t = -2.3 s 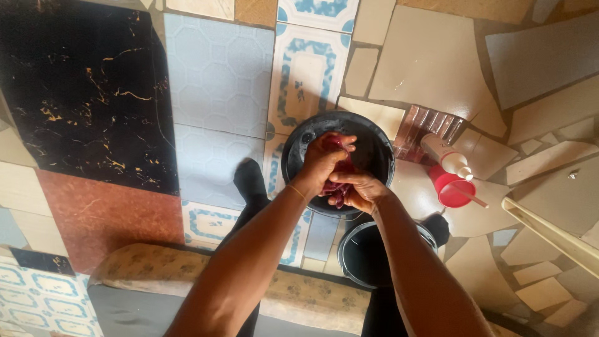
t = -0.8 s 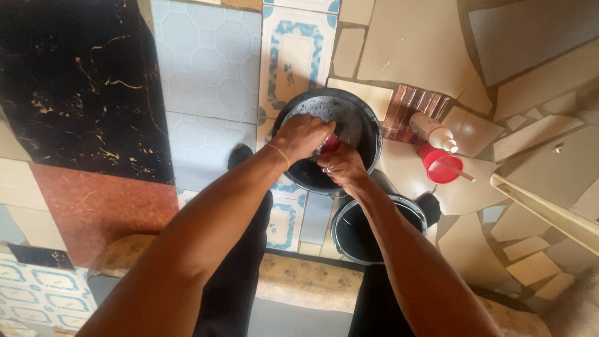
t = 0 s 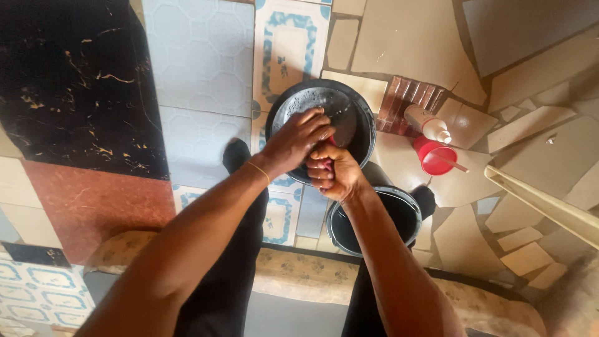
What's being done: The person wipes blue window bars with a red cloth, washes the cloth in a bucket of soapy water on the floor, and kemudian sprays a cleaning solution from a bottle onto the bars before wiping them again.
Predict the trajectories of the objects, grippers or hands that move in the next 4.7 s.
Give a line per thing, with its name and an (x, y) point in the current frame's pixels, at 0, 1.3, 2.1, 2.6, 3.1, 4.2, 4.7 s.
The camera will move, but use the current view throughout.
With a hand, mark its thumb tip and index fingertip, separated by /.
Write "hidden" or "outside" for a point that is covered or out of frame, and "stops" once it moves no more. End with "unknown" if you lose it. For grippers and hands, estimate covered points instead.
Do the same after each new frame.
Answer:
red cloth: (328, 150) (317, 143) (329, 144) (351, 239) (350, 237) hidden (330, 224)
left hand: (319, 139)/(331, 128) (310, 151)/(311, 144) (315, 143)/(322, 125) (365, 253)/(357, 211) (336, 225)/(340, 227) (330, 204)/(324, 194) (328, 197)/(323, 206)
right hand: (316, 153)/(328, 158) (322, 147)/(322, 133) (326, 167)/(343, 146) (363, 229)/(356, 241) (366, 230)/(367, 251) (339, 220)/(335, 208) (339, 205)/(333, 211)

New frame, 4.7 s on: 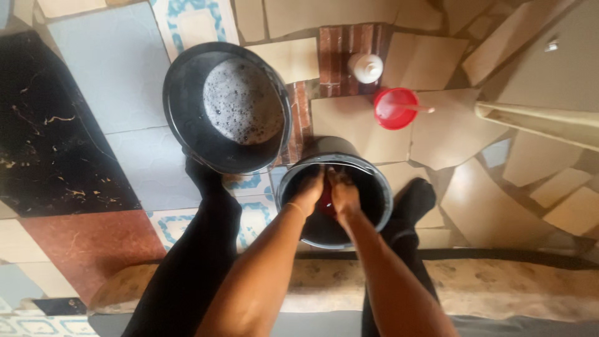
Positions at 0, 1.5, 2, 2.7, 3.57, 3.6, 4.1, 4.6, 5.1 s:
red cloth: (326, 197) (324, 206) (325, 207) (326, 208) (336, 214) (335, 212) (331, 215) (324, 209) (326, 242)
left hand: (321, 166)/(317, 177) (308, 209)/(314, 200) (324, 190)/(323, 184) (321, 204)/(320, 195) (337, 193)/(335, 187) (336, 190)/(334, 186) (330, 193)/(329, 195) (328, 199)/(319, 185) (314, 229)/(321, 220)
right hand: (333, 174)/(327, 182) (333, 196)/(333, 192) (329, 206)/(343, 186) (338, 205)/(343, 200) (344, 183)/(321, 189) (344, 182)/(319, 191) (323, 227)/(319, 214) (315, 230)/(321, 230) (324, 267)/(323, 256)

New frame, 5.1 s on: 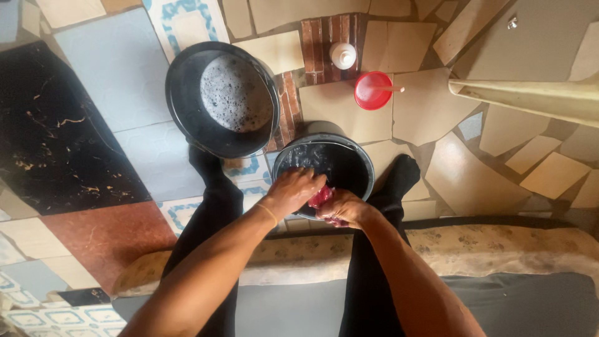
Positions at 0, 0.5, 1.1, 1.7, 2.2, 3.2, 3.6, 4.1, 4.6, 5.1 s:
red cloth: (321, 196) (318, 189) (324, 198) (321, 198) (317, 206) (313, 212) (316, 191) outside hidden hidden
left hand: (311, 184)/(317, 176) (305, 190)/(308, 183) (312, 196)/(319, 186) (306, 204)/(310, 201) (311, 222)/(313, 216) (320, 233)/(320, 223) (318, 193)/(304, 176) outside/(330, 252) unknown
right hand: (319, 217)/(318, 208) (319, 188)/(321, 180) (315, 210)/(320, 209) (322, 198)/(324, 197) (324, 211)/(321, 200) (321, 217)/(321, 200) (312, 212)/(329, 187) outside unknown

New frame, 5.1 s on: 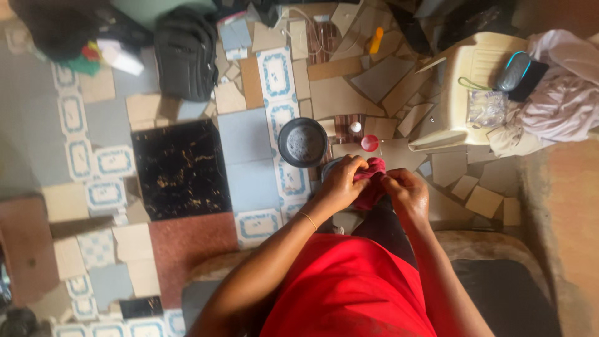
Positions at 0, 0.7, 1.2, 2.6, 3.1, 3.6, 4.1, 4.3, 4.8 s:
red cloth: (371, 182) (379, 159) (396, 184) (396, 179) (387, 164) (407, 142) (412, 173) (407, 169) (428, 175)
left hand: (367, 182)/(365, 169) (374, 158)/(383, 156) (375, 170)/(385, 162) (341, 172)/(336, 164) (373, 160)/(376, 157) (400, 169)/(400, 154) (403, 155)/(418, 145) (381, 129)/(393, 113) (406, 186)/(412, 163)
right hand: (387, 177)/(384, 175) (375, 186)/(395, 156) (423, 178)/(420, 176) (464, 174)/(457, 171) (409, 174)/(409, 167) (405, 182)/(402, 160) (414, 185)/(415, 169) (422, 173)/(416, 176) (472, 148)/(454, 141)

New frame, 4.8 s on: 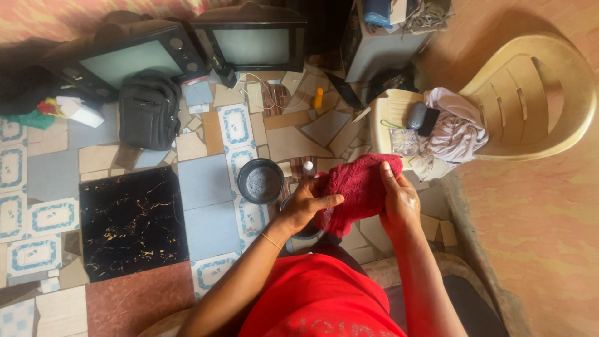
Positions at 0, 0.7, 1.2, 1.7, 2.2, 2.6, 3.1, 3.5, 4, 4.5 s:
red cloth: (358, 190) (365, 190) (364, 193) (348, 193) (345, 190) (330, 185) (335, 196) (324, 203) (332, 205) (336, 223)
left hand: (340, 200)/(345, 181) (335, 196)/(348, 196) (334, 208)/(340, 184) (336, 190)/(337, 183) (328, 193)/(327, 188) (313, 189)/(296, 171) (313, 197)/(312, 187) (304, 175)/(311, 169) (315, 214)/(313, 183) (307, 222)/(321, 214)
right hand: (388, 166)/(376, 162) (395, 171)/(382, 167) (400, 171)/(385, 167) (380, 192)/(359, 181) (366, 184)/(362, 174) (351, 196)/(372, 164) (354, 197)/(357, 187) (352, 210)/(336, 190) (347, 208)/(344, 189) (357, 211)/(355, 209)

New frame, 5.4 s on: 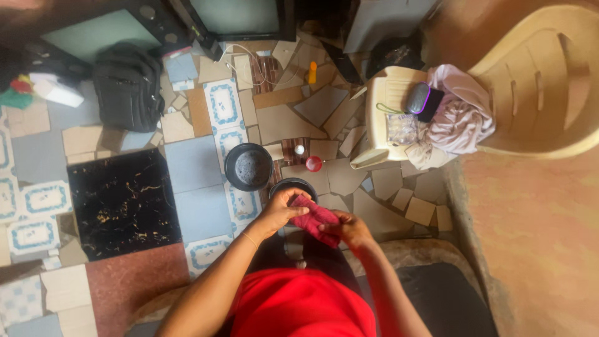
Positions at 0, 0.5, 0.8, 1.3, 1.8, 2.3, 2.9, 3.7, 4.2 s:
red cloth: (315, 220) (315, 197) (305, 190) (298, 184) (331, 195) (394, 297) outside outside outside
white spray bottle: (299, 152) (299, 152) (299, 152) (277, 143) (294, 154) (366, 221) outside outside outside
left hand: (308, 211)/(310, 200) (291, 180)/(280, 162) (281, 164)/(280, 148) (277, 146)/(275, 139) (291, 154)/(289, 147) (364, 189)/(370, 186) outside outside outside
right hand: (321, 228)/(319, 218) (317, 201)/(318, 196) (306, 193)/(307, 190) (299, 187)/(299, 185) (329, 198)/(333, 193) (386, 305)/(400, 284) outside outside outside

